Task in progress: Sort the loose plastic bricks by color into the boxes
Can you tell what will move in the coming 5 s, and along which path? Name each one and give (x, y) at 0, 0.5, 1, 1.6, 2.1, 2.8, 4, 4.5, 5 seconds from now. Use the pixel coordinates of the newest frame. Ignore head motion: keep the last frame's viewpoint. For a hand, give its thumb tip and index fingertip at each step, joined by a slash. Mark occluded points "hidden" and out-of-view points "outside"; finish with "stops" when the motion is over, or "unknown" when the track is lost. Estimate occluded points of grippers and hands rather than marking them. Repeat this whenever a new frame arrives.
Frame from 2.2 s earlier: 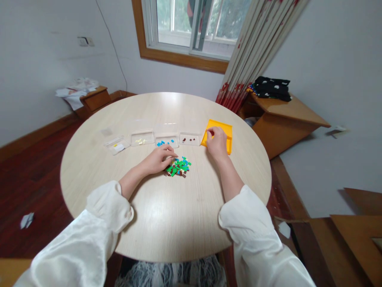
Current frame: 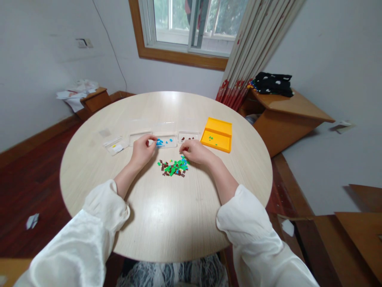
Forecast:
small green brick: hidden hidden (184, 156) (185, 154) (173, 146) (183, 151) (190, 151) (209, 134) (211, 138)
left hand: (155, 142)/(158, 141) (155, 143)/(158, 143) (155, 144)/(158, 143) (157, 144)/(159, 144) (169, 147)/(169, 148) (162, 144)/(163, 145) (159, 141)/(159, 145) (168, 153)/(171, 156) (171, 161)/(172, 163)
right hand: (186, 151)/(179, 154) (186, 155)/(178, 159) (187, 153)/(180, 156) (186, 153)/(182, 155) (175, 147)/(173, 147) (182, 144)/(178, 146) (191, 152)/(191, 151) (209, 135)/(207, 135) (217, 136)/(213, 132)

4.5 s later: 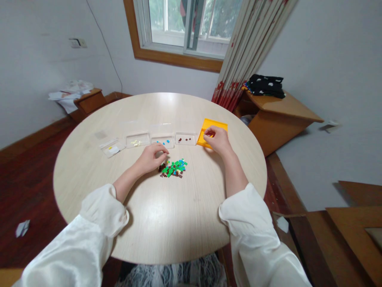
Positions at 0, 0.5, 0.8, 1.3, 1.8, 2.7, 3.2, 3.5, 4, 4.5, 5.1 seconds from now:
small green brick: hidden hidden hidden (170, 161) (171, 152) (177, 152) (210, 136) (210, 137) stops
small green brick: hidden hidden hidden hidden hidden hidden (173, 163) (171, 155) (169, 151) stops
left hand: (166, 154)/(168, 157) (169, 162)/(170, 164) (169, 162)/(169, 164) (169, 160)/(171, 161) (171, 153)/(169, 153) (173, 162)/(176, 163) (170, 164)/(174, 167) (172, 157)/(172, 157) (172, 151)/(163, 151) stops
right hand: (206, 136)/(203, 136) (214, 136)/(210, 133) (213, 136)/(209, 132) (200, 134)/(197, 134) (171, 155)/(169, 153) (177, 152)/(176, 154) (212, 137)/(208, 138) (195, 137)/(190, 138) (169, 155)/(167, 153) stops

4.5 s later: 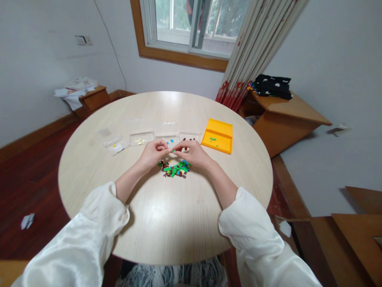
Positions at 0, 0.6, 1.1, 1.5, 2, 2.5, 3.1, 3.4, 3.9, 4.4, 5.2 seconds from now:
small green brick: (173, 151) (173, 151) (187, 137) (218, 133) (218, 134) (216, 136) (214, 139) (214, 139) (214, 139) hidden hidden
small green brick: hidden hidden hidden hidden (177, 166) (177, 165) (170, 146) (169, 146) (171, 147) (193, 133) (218, 132)
left hand: (174, 151)/(166, 150) (174, 151)/(166, 150) (172, 147)/(165, 150) (175, 161)/(179, 164) (176, 166)/(177, 168) (176, 166)/(178, 168) (170, 148)/(168, 146) (172, 148)/(167, 147) (173, 149)/(168, 147) (168, 142)/(164, 144) (170, 156)/(172, 156)
right hand: (174, 153)/(170, 153) (173, 153)/(169, 153) (186, 138)/(184, 138) (219, 132)/(217, 131) (218, 133)/(218, 130) (215, 132)/(213, 129) (178, 145)/(172, 144) (171, 150)/(167, 145) (170, 151)/(165, 147) (192, 135)/(190, 136) (219, 134)/(216, 130)

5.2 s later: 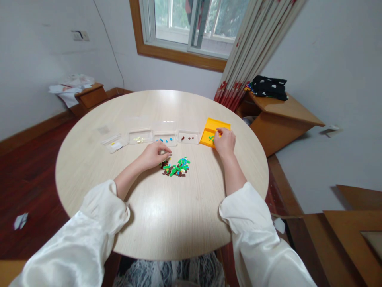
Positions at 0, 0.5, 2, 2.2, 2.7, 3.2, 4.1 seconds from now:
small yellow brick: (170, 159) (170, 160) (103, 128) (108, 129) (111, 136) (113, 145) (113, 145)
left hand: (169, 154)/(171, 155) (170, 159)/(171, 162) (102, 124)/(105, 128) (107, 128)/(109, 131) (110, 127)/(112, 131) (160, 155)/(162, 157) (162, 154)/(164, 156)
right hand: (218, 133)/(215, 129) (216, 133)/(212, 129) (210, 133)/(207, 130) (209, 133)/(206, 130) (209, 133)/(205, 130) (207, 134)/(204, 130) (182, 141)/(177, 139)

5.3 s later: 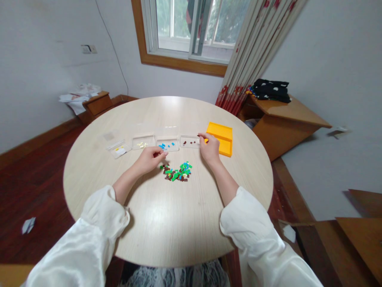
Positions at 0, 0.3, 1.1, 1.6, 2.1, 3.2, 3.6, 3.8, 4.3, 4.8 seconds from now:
small brown brick: (199, 136) (191, 143) (191, 143) hidden hidden hidden hidden hidden hidden hidden
small brown brick: hidden (166, 164) (163, 162) (167, 153) (168, 153) (196, 140) (197, 140) (197, 140) (193, 143) (193, 143)
small brown brick: hidden hidden hidden hidden hidden (166, 167) (166, 167) (166, 167) (164, 165) (165, 155)
left hand: (167, 153)/(162, 161) (165, 161)/(168, 163) (162, 161)/(165, 163) (168, 154)/(167, 155) (172, 154)/(166, 154) (165, 150)/(162, 154) (165, 164)/(166, 166) (165, 166)/(167, 167) (165, 167)/(164, 168) (166, 157)/(164, 156)
right hand: (200, 137)/(196, 135) (202, 138)/(196, 135) (200, 139)/(194, 136) (183, 145)/(177, 144) (167, 157)/(167, 155) (197, 139)/(196, 141) (198, 139)/(195, 139) (198, 139)/(195, 136) (198, 140)/(196, 136) (195, 140)/(191, 137)

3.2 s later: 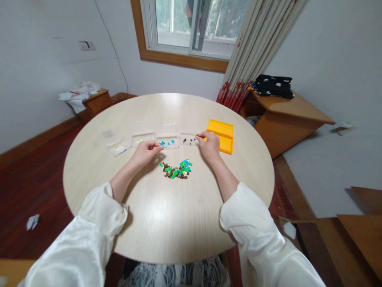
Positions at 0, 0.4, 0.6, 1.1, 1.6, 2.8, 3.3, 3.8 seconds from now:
small brown brick: (165, 165) (165, 165) (165, 165) (164, 163) (165, 153) (166, 150) (167, 149) (192, 135)
left hand: (165, 147)/(161, 152) (165, 162)/(166, 163) (164, 164)/(166, 165) (164, 165)/(163, 166) (166, 154)/(164, 154) (167, 152)/(163, 151) (168, 152)/(162, 151) (166, 159)/(168, 160)
right hand: (197, 136)/(196, 138) (198, 137)/(195, 136) (198, 137)/(195, 134) (198, 138)/(196, 134) (194, 137)/(191, 134) (168, 152)/(163, 150) (168, 152)/(164, 152) (193, 136)/(190, 138)

